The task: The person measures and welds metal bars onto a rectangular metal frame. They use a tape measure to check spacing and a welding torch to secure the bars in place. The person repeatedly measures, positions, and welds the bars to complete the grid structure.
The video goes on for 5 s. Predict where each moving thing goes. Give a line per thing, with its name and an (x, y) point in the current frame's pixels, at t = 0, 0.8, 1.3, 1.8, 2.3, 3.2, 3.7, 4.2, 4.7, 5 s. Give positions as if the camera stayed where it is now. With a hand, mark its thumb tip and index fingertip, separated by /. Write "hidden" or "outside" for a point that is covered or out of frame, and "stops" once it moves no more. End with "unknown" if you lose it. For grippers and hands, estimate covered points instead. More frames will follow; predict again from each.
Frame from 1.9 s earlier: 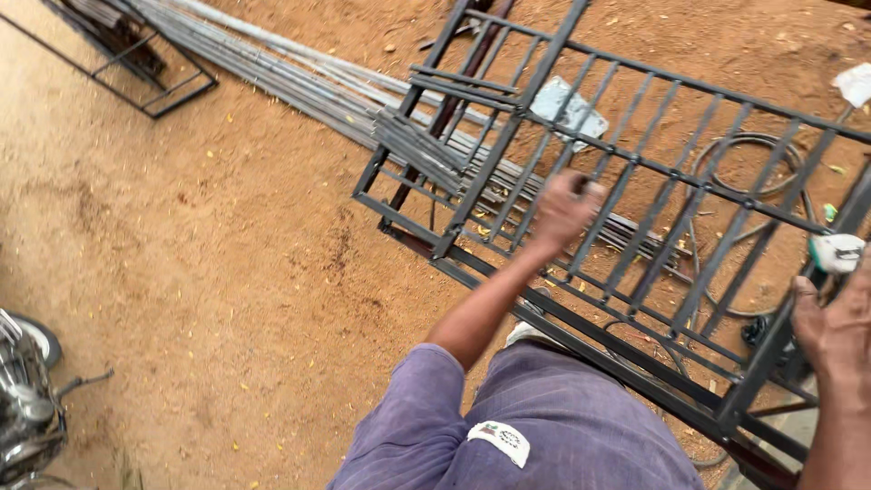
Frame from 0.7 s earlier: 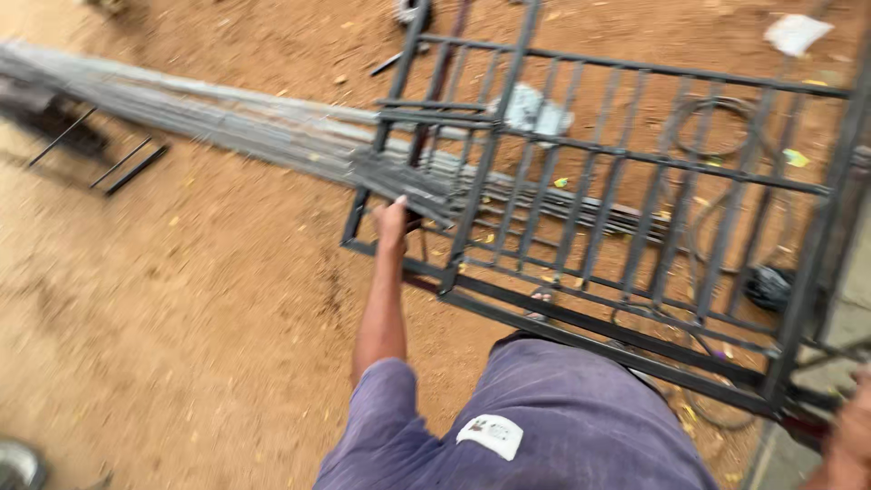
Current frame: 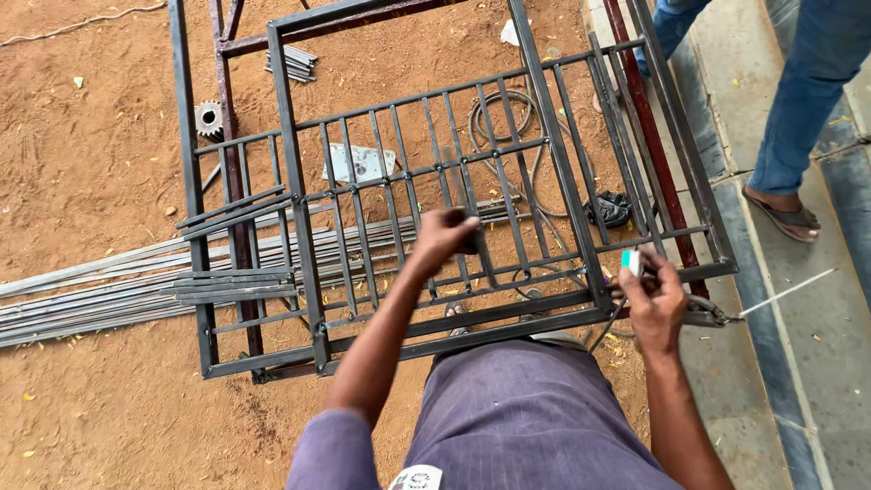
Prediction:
white and teal tape measure: (631, 263) (622, 280) (618, 279) (618, 276) (604, 268) (558, 303) (548, 294) (545, 297) (561, 298) (579, 306)
short dark steel bar: (480, 242) (542, 209) (542, 202) (545, 200) (517, 204) (249, 208) (248, 216) stops
short dark steel bar: hidden hidden hidden hidden hidden hidden (276, 277) (278, 280) (305, 228) (477, 225)
left hand: (473, 220)/(474, 221) (537, 218)/(530, 226) (537, 215)/(531, 221) (542, 215)/(536, 220) (525, 198)/(521, 202) (266, 201)/(269, 208) (262, 267)/(265, 282) (274, 273)/(273, 282) (310, 230)/(314, 223) (474, 214)/(475, 206)
right hand: (626, 268)/(639, 247) (615, 290)/(629, 264) (607, 288)/(620, 263) (608, 283)/(622, 258) (596, 274)/(607, 250) (547, 311)/(561, 284) (538, 304)/(551, 278) (536, 309)/(548, 277) (550, 309)/(564, 281) (569, 316)/(584, 288)

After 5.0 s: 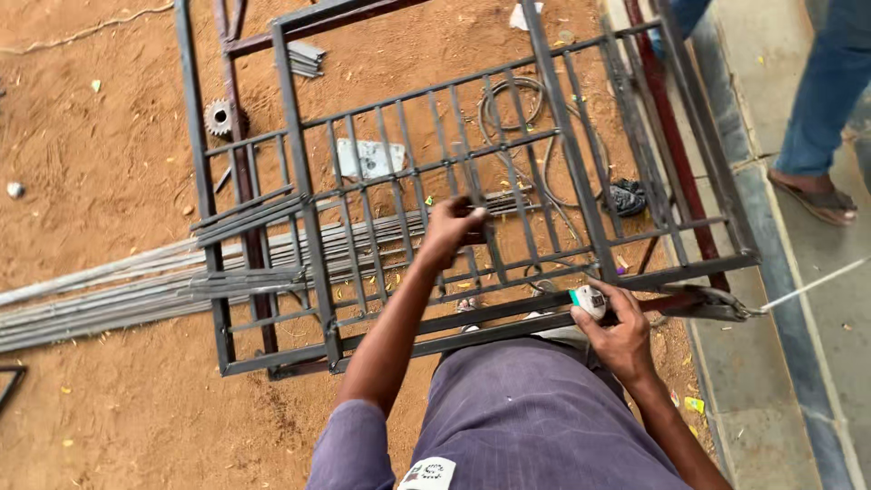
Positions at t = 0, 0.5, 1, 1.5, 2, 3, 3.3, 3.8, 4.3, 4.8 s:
white and teal tape measure: (588, 301) (643, 322) (634, 312) (646, 283) (588, 266) hidden hidden hidden hidden (587, 225)
short dark steel bar: (483, 222) (531, 217) stops
left hand: (480, 211)/(481, 203) (533, 212)/(530, 211) (532, 215)/(531, 214) (524, 213)/(530, 212) (521, 215)/(528, 209) (520, 217)/(517, 219) (523, 207)/(523, 219) (526, 207)/(525, 217) stops
right hand: (578, 311)/(592, 282) (628, 326)/(648, 303) (621, 320)/(639, 296) (644, 298)/(643, 262) (566, 263)/(570, 263) (542, 273)/(549, 271) (542, 272)/(548, 273) (543, 275)/(551, 276) (542, 276)/(550, 276) (589, 204)/(568, 207)

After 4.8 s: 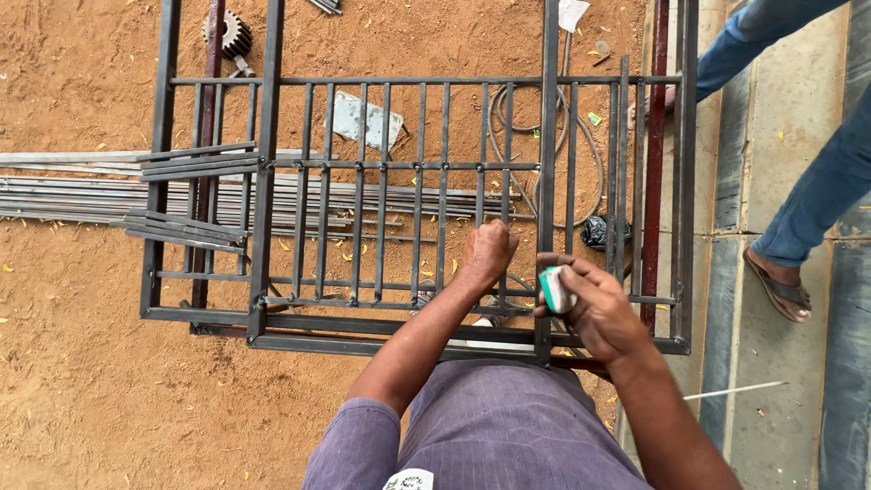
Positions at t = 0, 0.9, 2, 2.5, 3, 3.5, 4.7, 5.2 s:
white and teal tape measure: (555, 289) (641, 323) (616, 209) (616, 211) (616, 210) (614, 210) hidden (637, 205)
right hand: (562, 270)/(541, 263) (654, 366)/(636, 370) (603, 216)/(604, 211) (602, 219)/(603, 211) (602, 218)/(601, 211) (601, 217)/(599, 209) (591, 171)/(592, 158) (513, 178)/(513, 172)

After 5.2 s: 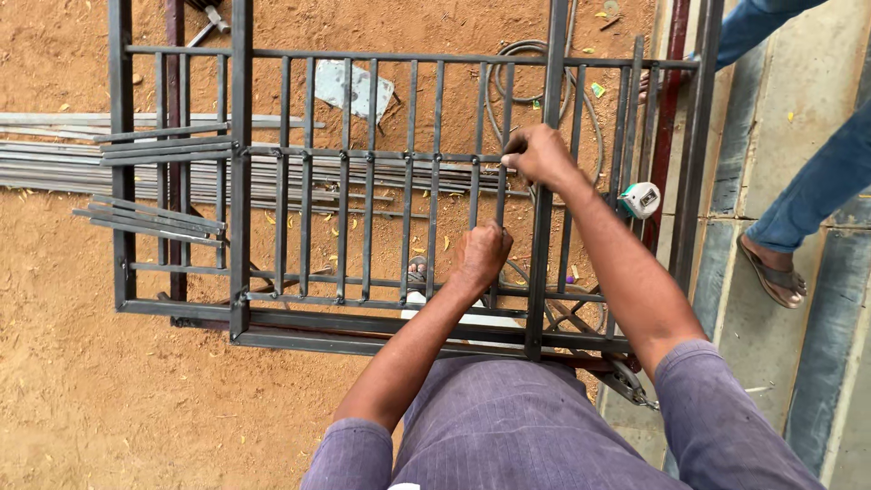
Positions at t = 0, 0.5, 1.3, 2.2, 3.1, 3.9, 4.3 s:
welding electrode holder with rod: (622, 381) (622, 381) (622, 381) (622, 381) (625, 377) (621, 288) (576, 276)
right hand: (506, 161)/(506, 153) (505, 162)/(503, 152) (505, 162)/(504, 156) (564, 345)/(566, 332) (600, 365)/(607, 360) (573, 322)/(641, 271) (534, 305)/(599, 243)

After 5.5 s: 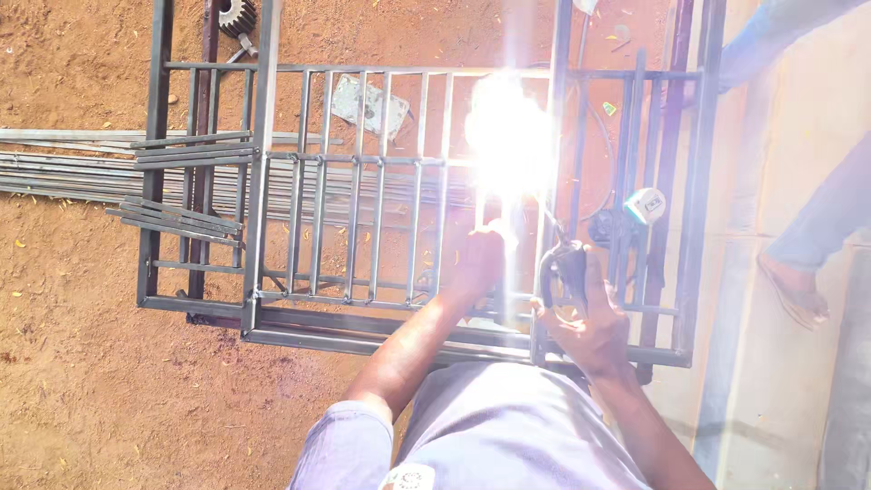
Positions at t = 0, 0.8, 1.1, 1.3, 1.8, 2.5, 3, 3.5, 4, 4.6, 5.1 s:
white and teal tape measure: (645, 206) (645, 206) (645, 206) (645, 206) (645, 206) (645, 206) (645, 206) (645, 206) (645, 206) (622, 206) (549, 310)
welding electrode holder with rod: (570, 274) (565, 280) (564, 280) (564, 278) (624, 292) (677, 396) (660, 392) (648, 386) (659, 409) stops
short dark steel bar: (502, 237) (500, 242) (499, 242) (501, 241) (504, 244) (509, 257) stops
left hand: (504, 240)/(496, 250) (511, 241)/(497, 244) (512, 241)/(498, 246) (514, 242)/(499, 245) (511, 243)/(499, 246) (509, 242)/(500, 246) (505, 236)/(495, 241) (498, 240)/(485, 243) (497, 243)/(491, 246) (498, 239)/(485, 238) (539, 338)/(521, 283)
right hand: (536, 308)/(595, 248) (531, 311)/(585, 252) (531, 312)/(584, 253) (532, 312)/(584, 253) (571, 312)/(640, 272) (643, 374)/(680, 390) (637, 364)/(654, 373) (626, 358)/(639, 366) (595, 390)/(597, 396) (605, 216)/(639, 182) (530, 304)/(543, 280)

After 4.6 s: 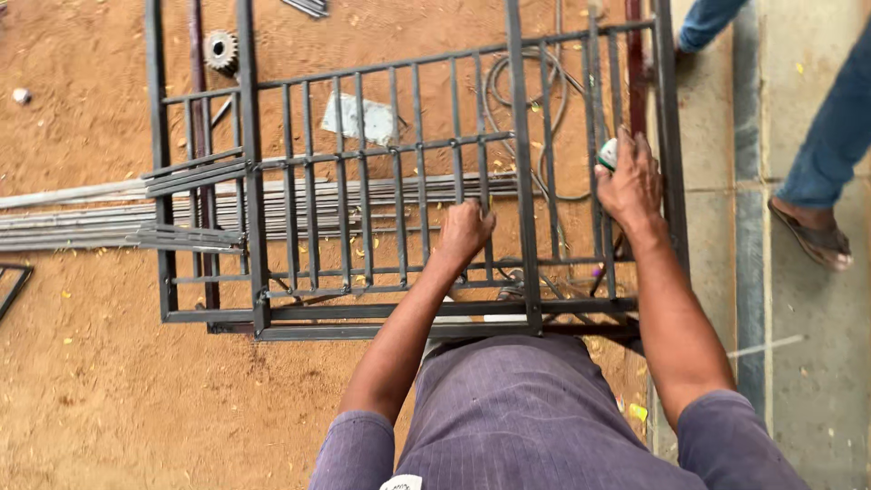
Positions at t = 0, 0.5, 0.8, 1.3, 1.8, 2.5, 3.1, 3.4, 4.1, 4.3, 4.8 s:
white and teal tape measure: (611, 155) (535, 264) (488, 333) (455, 369) (385, 310) (392, 292) (391, 292) (390, 290) (384, 292) (347, 301) (246, 277)
short dark steel bar: (486, 210) (486, 210) (486, 210) (486, 210) (486, 210) (514, 244) (517, 240) (514, 234) (523, 237) (526, 240) (538, 226)
left hand: (492, 210)/(479, 211) (535, 296)/(512, 245) (504, 359)/(484, 290) (464, 361)/(466, 323) (402, 298)/(394, 290) (406, 284)/(397, 277) (405, 285)/(396, 279) (406, 286)/(396, 281) (410, 282)/(400, 265) (383, 291)/(356, 259) (278, 265)/(235, 251)
right hand: (600, 171)/(629, 130) (524, 265)/(537, 241) (498, 317)/(495, 298) (479, 343)/(479, 342) (542, 286)/(544, 278) (521, 301)/(530, 288) (521, 298)/(528, 291) (521, 298)/(530, 295) (542, 290)/(545, 297) (546, 291)/(550, 298) (565, 280)/(565, 280)

